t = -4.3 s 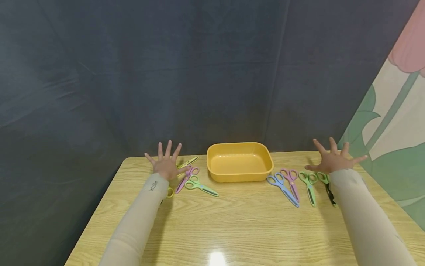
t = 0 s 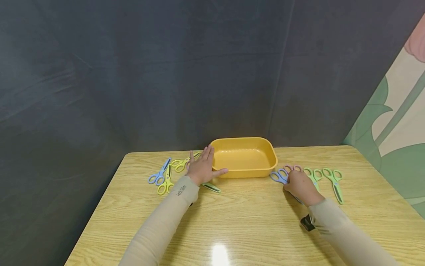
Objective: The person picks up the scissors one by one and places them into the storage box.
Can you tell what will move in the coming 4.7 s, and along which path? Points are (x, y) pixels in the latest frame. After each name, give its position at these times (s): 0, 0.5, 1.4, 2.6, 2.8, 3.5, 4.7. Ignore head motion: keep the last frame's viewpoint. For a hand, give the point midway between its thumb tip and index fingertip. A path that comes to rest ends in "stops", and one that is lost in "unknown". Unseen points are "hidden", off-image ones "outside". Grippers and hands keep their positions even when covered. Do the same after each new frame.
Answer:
blue scissors: (285, 183) (285, 182) (287, 182) (291, 173) (292, 171) (294, 164) (284, 152)
right hand: (293, 188) (292, 187) (293, 188) (296, 180) (297, 177) (297, 170) (292, 157)

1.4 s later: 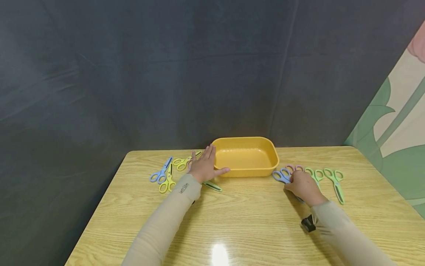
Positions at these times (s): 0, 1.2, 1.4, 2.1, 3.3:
blue scissors: (288, 182) (293, 173) (294, 171) (296, 164) (286, 152)
right hand: (294, 188) (298, 180) (298, 177) (299, 170) (294, 157)

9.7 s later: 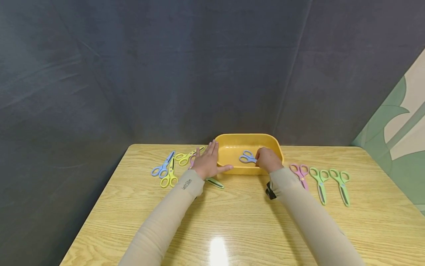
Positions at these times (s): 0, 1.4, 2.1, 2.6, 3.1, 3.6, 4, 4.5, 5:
right hand: (262, 163) (260, 159) (263, 151) (262, 149) (265, 153) (277, 154) (290, 154) (301, 159) (305, 165)

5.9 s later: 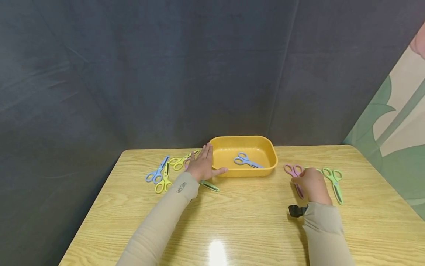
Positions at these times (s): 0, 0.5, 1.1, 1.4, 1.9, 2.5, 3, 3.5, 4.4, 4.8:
pink scissors: (296, 177) (297, 178) (297, 178) (297, 177) (297, 177) (298, 177) (297, 176) (299, 173) (299, 168) (298, 166)
right hand: (301, 181) (302, 185) (303, 185) (304, 185) (302, 185) (302, 185) (302, 185) (302, 179) (302, 172) (301, 169)

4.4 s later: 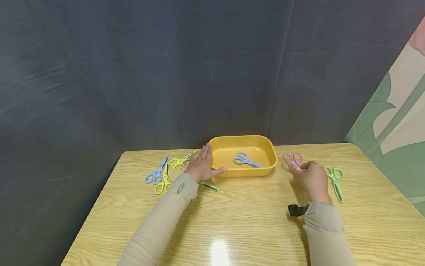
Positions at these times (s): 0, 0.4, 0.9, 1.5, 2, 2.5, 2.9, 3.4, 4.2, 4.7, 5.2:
pink scissors: (297, 167) (297, 165) (296, 162) (290, 155) (278, 151) (267, 149) (261, 148) (255, 151) (254, 152) stops
right hand: (302, 171) (301, 169) (301, 167) (296, 159) (284, 154) (273, 151) (266, 151) (262, 153) (259, 155) (258, 158) (260, 161)

